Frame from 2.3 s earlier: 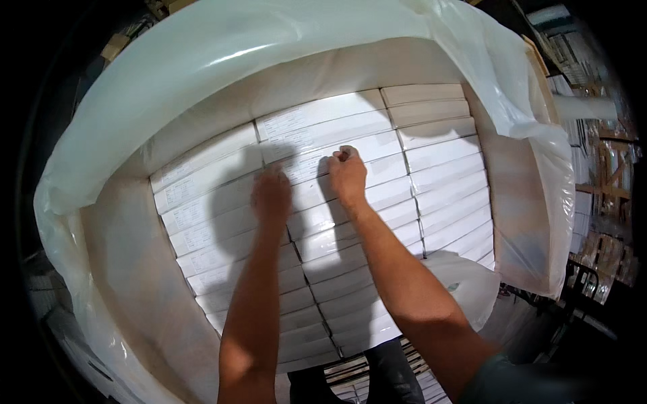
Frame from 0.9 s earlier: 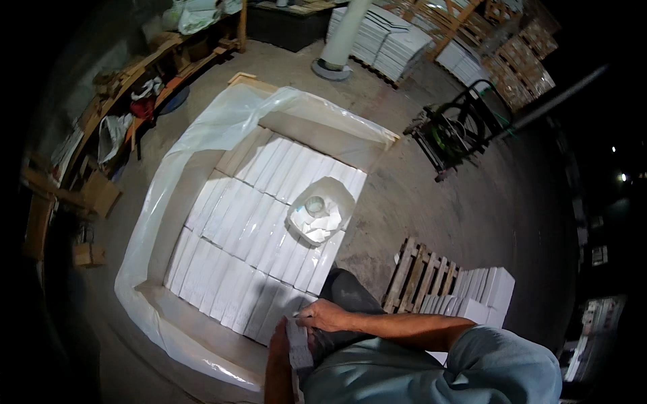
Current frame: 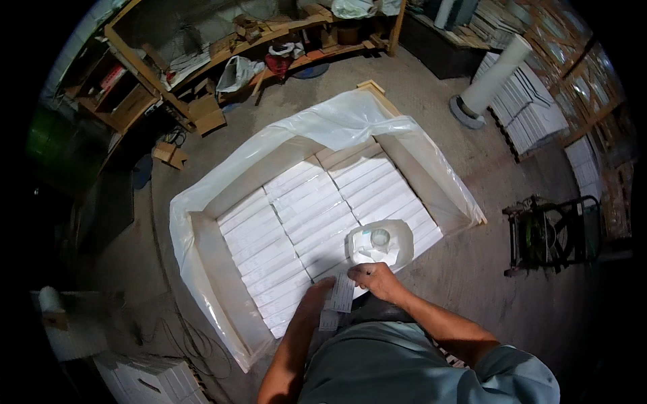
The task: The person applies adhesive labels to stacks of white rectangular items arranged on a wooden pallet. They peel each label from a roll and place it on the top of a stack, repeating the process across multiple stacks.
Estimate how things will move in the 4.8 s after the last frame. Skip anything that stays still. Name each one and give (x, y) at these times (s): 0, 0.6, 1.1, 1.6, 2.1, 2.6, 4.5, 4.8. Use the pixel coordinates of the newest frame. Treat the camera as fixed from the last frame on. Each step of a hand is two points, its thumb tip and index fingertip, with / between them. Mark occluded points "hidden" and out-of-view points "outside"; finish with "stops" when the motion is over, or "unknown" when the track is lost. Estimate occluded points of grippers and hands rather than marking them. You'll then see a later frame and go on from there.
bunch of white printed labels: (329, 319) (316, 319) (316, 319) (312, 320) (312, 319) (313, 320) hidden (372, 271)
white adhesive label: (343, 293) (327, 296) (325, 293) (320, 293) (321, 293) (322, 293) (417, 229) (392, 227)
left hand: (331, 280)/(340, 285) (328, 279)/(330, 281) (329, 279)/(333, 278) (324, 278)/(331, 278) (325, 278)/(331, 277) (327, 280)/(328, 280) (366, 256)/(361, 258) (382, 237)/(383, 249)
right hand: (353, 274)/(351, 278) (343, 272)/(339, 278) (343, 273)/(341, 279) (342, 268)/(335, 274) (341, 269)/(334, 276) (338, 276)/(336, 277) (424, 228)/(422, 232) (403, 227)/(406, 228)

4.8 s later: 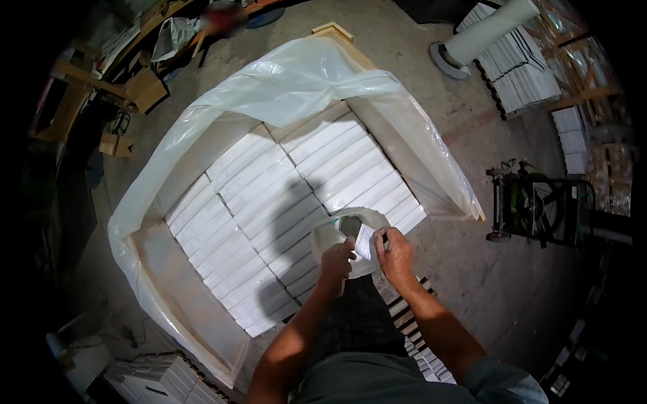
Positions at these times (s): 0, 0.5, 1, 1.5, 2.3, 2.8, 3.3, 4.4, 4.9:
bunch of white printed labels: (342, 286) (299, 214) (273, 166) hidden hidden (278, 174) (283, 232) (293, 327) (295, 342)
white adhesive label: (364, 241) (330, 209) (285, 133) (283, 124) (276, 123) (271, 122) (271, 122) hidden hidden
white adhesive label: hidden hidden hidden hidden hidden hidden hidden (309, 297) (305, 316)
left hand: (351, 243)/(354, 255) (322, 221)/(322, 227) (277, 140)/(274, 143) (270, 117)/(266, 119) (273, 129)/(265, 125) (275, 142)/(281, 150) (268, 193)/(293, 197) (288, 289)/(312, 287) (303, 305)/(312, 294)
right hand: (379, 235)/(383, 235) (349, 201)/(352, 206) (297, 129)/(303, 129) (291, 114)/(298, 114) (286, 116)/(285, 110) (296, 140)/(299, 137) (287, 215)/(289, 209) (321, 279)/(320, 277) (326, 299)/(321, 301)

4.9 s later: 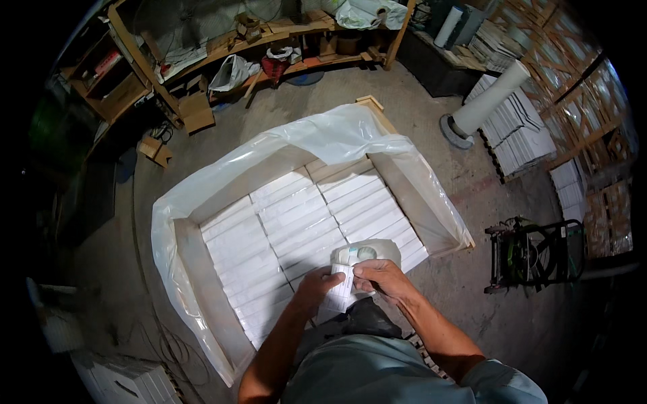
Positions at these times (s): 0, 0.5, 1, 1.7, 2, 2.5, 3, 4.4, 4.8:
white adhesive label: (340, 288) (338, 290) (341, 292) (346, 289) (350, 290) (373, 276) (387, 250) (323, 175) (323, 178)
left hand: (342, 274)/(346, 275) (342, 278)/(344, 280) (346, 281)/(344, 282) (348, 277)/(346, 279) (355, 280)/(353, 280) (362, 269)/(359, 269) (357, 270)/(353, 274) (314, 172)/(311, 174) (312, 175)/(308, 176)
right hand: (359, 270)/(354, 276) (356, 272)/(351, 278) (352, 280)/(353, 279) (357, 275)/(359, 271) (362, 276)/(361, 278) (369, 268)/(369, 269) (400, 246)/(401, 248) (335, 173)/(339, 171) (335, 178)/(338, 171)

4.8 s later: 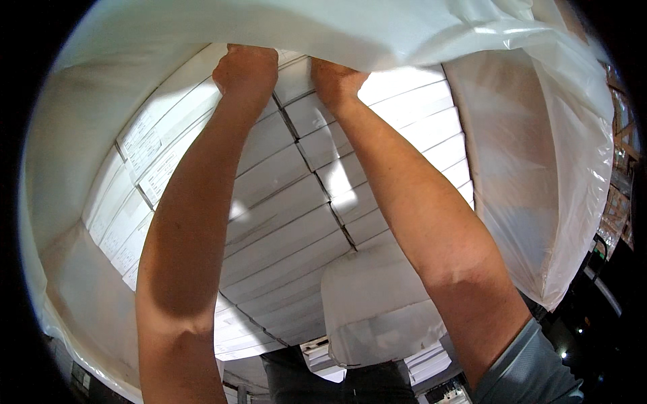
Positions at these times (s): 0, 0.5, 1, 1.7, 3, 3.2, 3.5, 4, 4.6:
bunch of white printed labels: hidden hidden (272, 256) outside outside outside outside hidden hidden
left hand: (261, 51)/(251, 53) (266, 69)/(260, 67) (271, 212)/(285, 217) outside outside outside outside outside outside
right hand: (325, 56)/(334, 40) (316, 67)/(316, 54) (316, 236)/(320, 215) outside outside outside outside outside outside

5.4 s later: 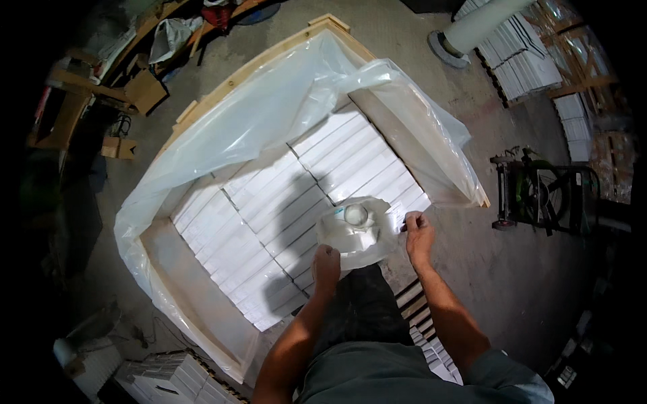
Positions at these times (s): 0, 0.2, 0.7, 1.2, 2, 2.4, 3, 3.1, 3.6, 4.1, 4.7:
bunch of white printed labels: hidden hidden (327, 275) (287, 189) hidden hidden hidden (285, 209) (296, 309) (298, 338) (299, 345)
white adhesive label: (396, 222) (385, 228) (349, 224) (306, 160) hidden hidden hidden hidden hidden hidden hidden
white adhesive label: hidden hidden hidden hidden hidden hidden hidden hidden hidden (293, 316) (317, 289)
left hand: (335, 250)/(331, 251) (346, 242)/(340, 244) (344, 232)/(344, 239) (295, 159)/(296, 168) (286, 135)/(273, 127) (283, 132)/(268, 132) (283, 171)/(280, 177) (281, 189)/(290, 196) (280, 269)/(304, 273) (278, 297)/(309, 296) (279, 310)/(313, 318)
right hand: (408, 214)/(405, 218) (399, 217)/(402, 218) (359, 213)/(363, 214) (317, 150)/(320, 154) (307, 119)/(309, 118) (304, 122)/(303, 120) (310, 158)/(313, 156) (301, 191)/(304, 184) (299, 290)/(303, 286) (302, 311)/(301, 308) (339, 278)/(336, 279)

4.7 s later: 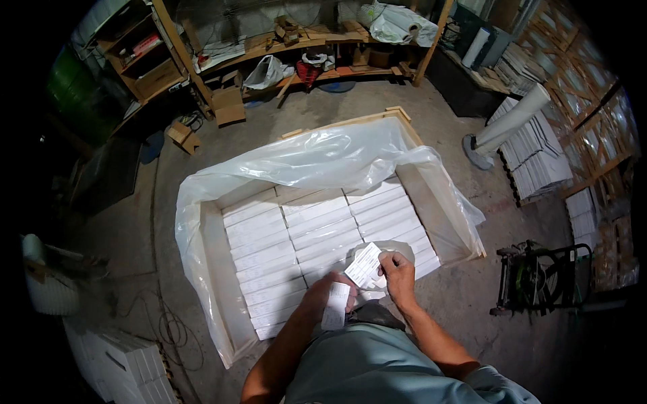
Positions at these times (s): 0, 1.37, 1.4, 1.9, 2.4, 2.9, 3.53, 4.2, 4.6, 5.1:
bunch of white printed labels: (335, 307) (341, 322) (341, 322) hidden hidden hidden hidden (351, 251) (341, 227) hidden
white adhesive label: (364, 265) (353, 301) (353, 301) (356, 296) (356, 289) (382, 282) (395, 250) (373, 217) (360, 204) (356, 195)
left hand: (334, 269)/(354, 287) (359, 292)/(357, 293) (359, 292)/(357, 293) (357, 286)/(356, 287) (353, 283)/(354, 280) (368, 273)/(366, 275) (384, 254)/(380, 264) (360, 226)/(358, 232) (350, 205)/(348, 210) (346, 194)/(341, 196)
right hand: (383, 256)/(378, 261) (366, 291)/(368, 290) (366, 292)/(369, 290) (368, 286)/(370, 283) (367, 278)/(367, 280) (379, 271)/(379, 273) (408, 244)/(411, 245) (383, 213)/(382, 218) (372, 202)/(372, 207) (368, 195)/(370, 198)

